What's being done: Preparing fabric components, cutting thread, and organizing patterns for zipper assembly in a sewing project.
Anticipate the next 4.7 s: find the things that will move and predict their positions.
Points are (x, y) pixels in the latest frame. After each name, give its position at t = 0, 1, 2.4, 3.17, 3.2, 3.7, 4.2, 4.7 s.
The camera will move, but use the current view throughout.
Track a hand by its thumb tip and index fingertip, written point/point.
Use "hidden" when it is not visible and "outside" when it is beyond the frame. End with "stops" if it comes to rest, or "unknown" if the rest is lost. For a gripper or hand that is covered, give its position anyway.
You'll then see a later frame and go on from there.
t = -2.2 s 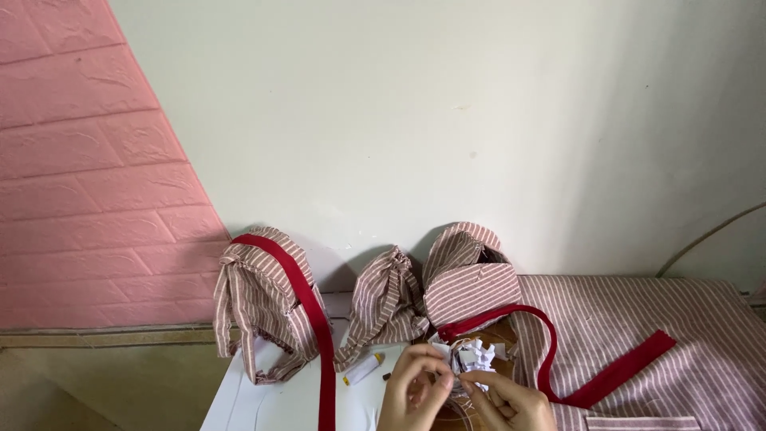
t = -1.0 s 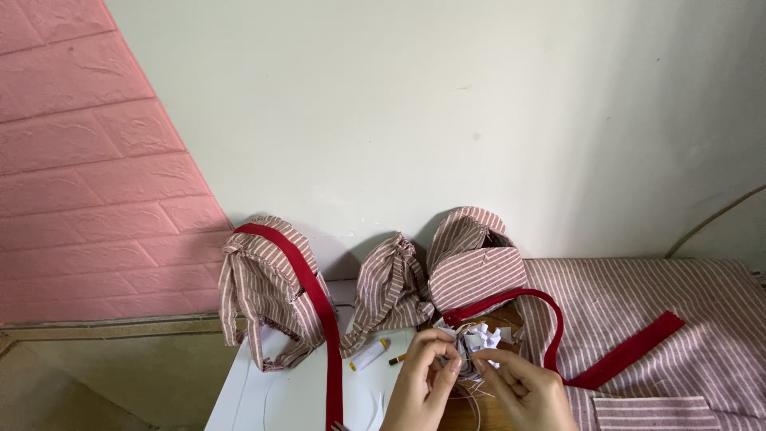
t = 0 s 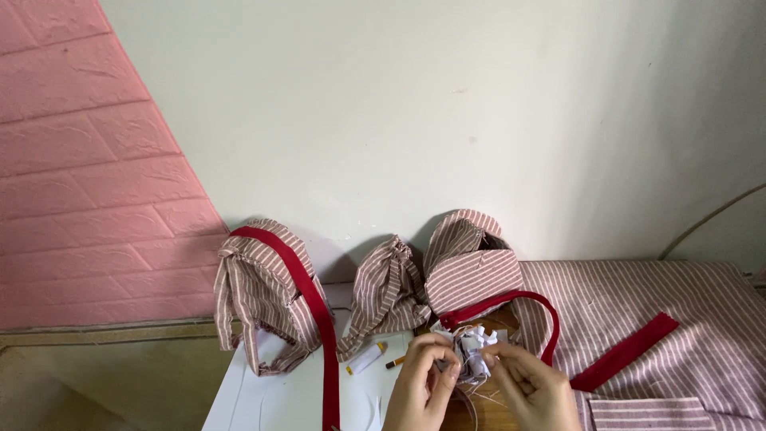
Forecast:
white sewing thread: (472, 356) (465, 360) (465, 360) (469, 341) (469, 338) (442, 348) (462, 326) (469, 344)
left hand: (457, 364)/(458, 361) (457, 364)/(456, 363) (455, 361)/(453, 356) (426, 341)/(427, 337) (422, 339)/(424, 334) (371, 324)/(373, 319) (328, 327)/(336, 328) (310, 336)/(320, 338)
right hand: (487, 368)/(480, 354) (477, 376)/(469, 360) (479, 374)/(472, 364) (517, 344)/(512, 356) (518, 342)/(516, 360) (503, 390)/(501, 380) (539, 338)/(540, 330) (558, 337)/(563, 335)

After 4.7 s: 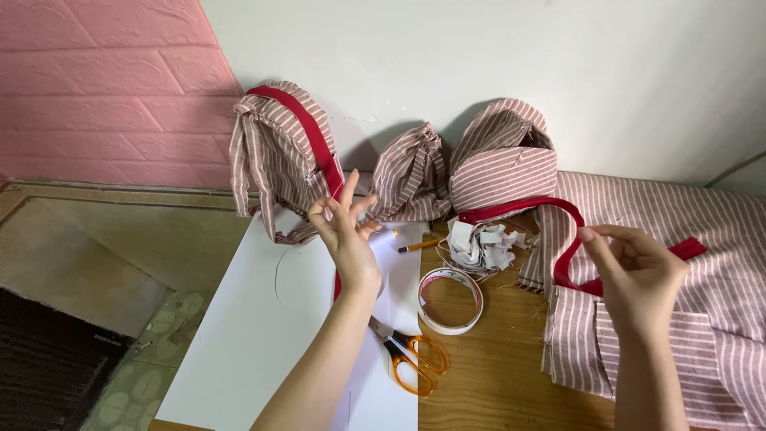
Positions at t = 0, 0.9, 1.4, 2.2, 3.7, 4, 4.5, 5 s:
white sewing thread: (491, 230) (459, 268) (462, 266) (460, 255) (571, 325) (558, 342) (559, 347) (564, 350)
left hand: (330, 203)/(338, 207) (352, 208)/(356, 203) (365, 209)/(368, 203) (368, 206)/(372, 204) (333, 308)/(340, 302) (404, 349)/(401, 344) (498, 386)/(489, 383) (499, 394)/(496, 383)
right hand: (584, 236)/(589, 235) (520, 329)/(523, 325) (524, 302)/(522, 305) (547, 334)/(525, 319) outside outside (746, 285)/(734, 283) (701, 287)/(703, 288)

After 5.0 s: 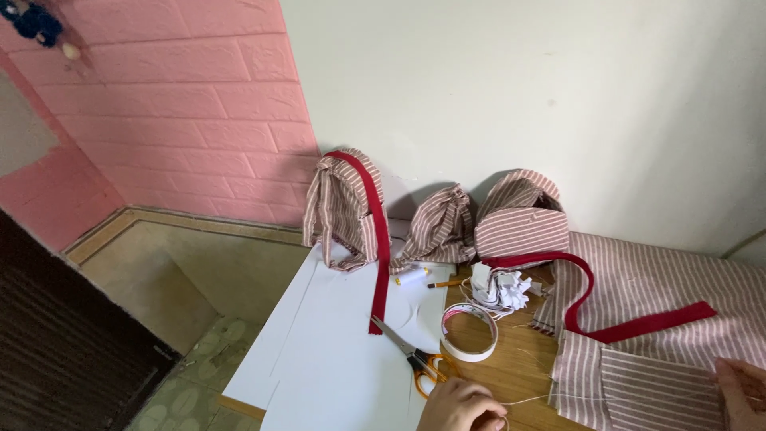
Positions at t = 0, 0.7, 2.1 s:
white sewing thread: (574, 397) (526, 401) hidden
left hand: (504, 421)/(502, 411) (431, 379)/(434, 366) (427, 383)/(428, 374)
right hand: (720, 355)/(723, 356) (707, 372)/(709, 372) (508, 374)/(507, 363)

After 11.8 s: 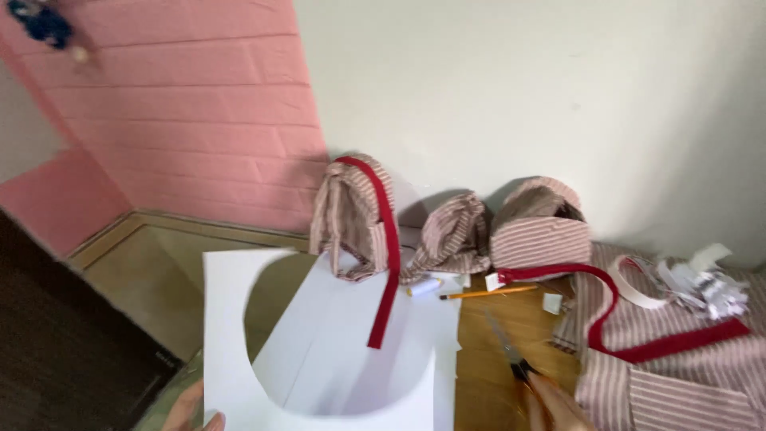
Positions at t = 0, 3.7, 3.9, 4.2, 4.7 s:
small striped fabric piece: (688, 405) (688, 405) outside outside (702, 420)
right hand: (526, 390)/(527, 363) (759, 406)/(763, 404) (731, 412)/(743, 419) (735, 414)/(734, 417) (746, 430)/(747, 417)

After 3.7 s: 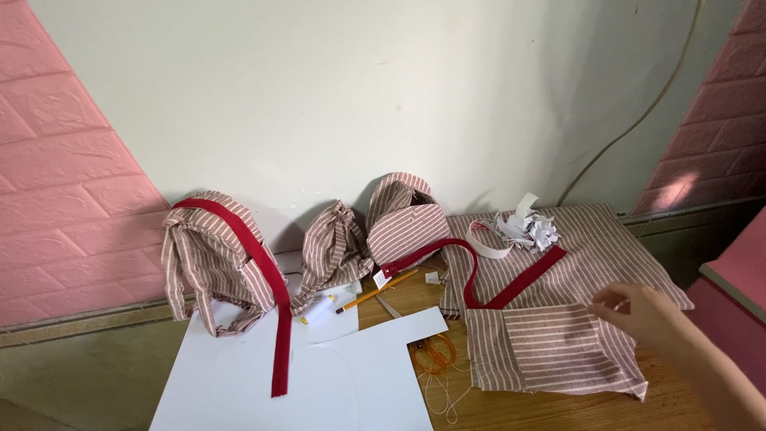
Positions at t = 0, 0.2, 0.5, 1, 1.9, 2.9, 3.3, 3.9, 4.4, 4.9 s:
right hand: (588, 311)/(590, 308) (574, 323)/(583, 324) (576, 324)/(577, 326) (585, 334)/(584, 322) (581, 328)/(584, 330) (595, 327)/(589, 332) (598, 328)/(594, 341) (601, 333)/(598, 341) (602, 324)/(602, 344) (608, 319)/(605, 333)

